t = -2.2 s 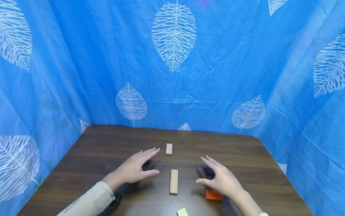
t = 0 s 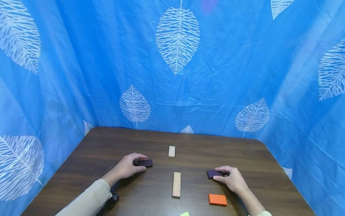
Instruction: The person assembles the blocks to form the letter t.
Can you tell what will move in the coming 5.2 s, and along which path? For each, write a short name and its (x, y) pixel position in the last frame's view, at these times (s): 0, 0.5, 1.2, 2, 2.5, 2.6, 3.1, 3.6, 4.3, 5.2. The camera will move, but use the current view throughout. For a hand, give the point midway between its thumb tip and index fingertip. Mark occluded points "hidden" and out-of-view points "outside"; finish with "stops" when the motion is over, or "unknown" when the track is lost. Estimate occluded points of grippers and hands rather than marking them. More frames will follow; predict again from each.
dark purple block: (145, 163) (145, 163) (154, 157) (166, 160) (169, 166) stops
left hand: (147, 164) (147, 165) (155, 158) (167, 161) (171, 166) (171, 167) (172, 168) (172, 169) stops

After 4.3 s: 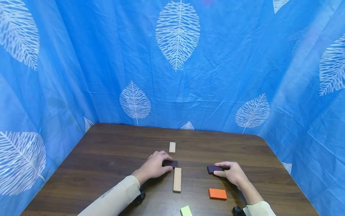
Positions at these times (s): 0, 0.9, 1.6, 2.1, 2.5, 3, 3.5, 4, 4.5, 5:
dark purple block: (216, 169) (215, 170) (215, 169) (217, 170) (216, 171) (216, 167) (208, 160) (195, 160) (187, 164) (185, 164)
right hand: (215, 170) (215, 170) (215, 170) (217, 171) (217, 171) (217, 168) (209, 162) (196, 162) (188, 166) (186, 166)

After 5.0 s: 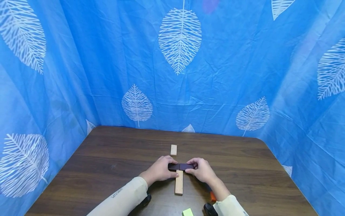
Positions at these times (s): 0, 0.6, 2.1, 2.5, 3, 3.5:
left hand: (179, 171) (179, 171) (179, 166) (174, 156) (174, 152) (175, 150)

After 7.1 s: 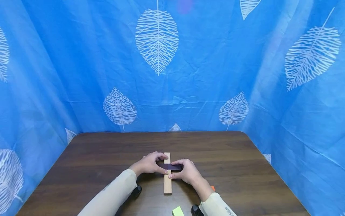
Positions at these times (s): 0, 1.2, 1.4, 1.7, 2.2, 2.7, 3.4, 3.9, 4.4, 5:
lime green cube: (178, 212) (178, 212) (178, 212) (178, 212) (178, 212) (178, 212) (178, 212) (177, 212) (177, 212) (174, 204)
right hand: (171, 172) (170, 171) (169, 172) (171, 172) (170, 171) (177, 177) (180, 204) (178, 213) (179, 215) (175, 209)

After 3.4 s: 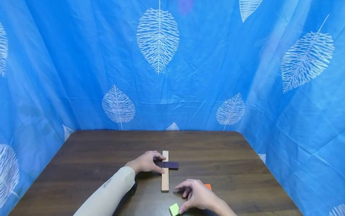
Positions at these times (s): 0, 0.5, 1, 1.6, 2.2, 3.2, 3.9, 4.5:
lime green cube: (174, 210) (174, 210) (175, 210) (171, 202) (166, 200) stops
right hand: (178, 202) (176, 211) (176, 213) (172, 207) (167, 204) (167, 202) (167, 202) (174, 195)

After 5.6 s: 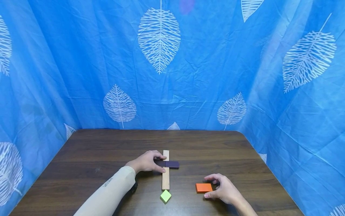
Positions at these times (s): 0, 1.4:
orange block: (204, 188) (181, 200)
right hand: (206, 189) (184, 203)

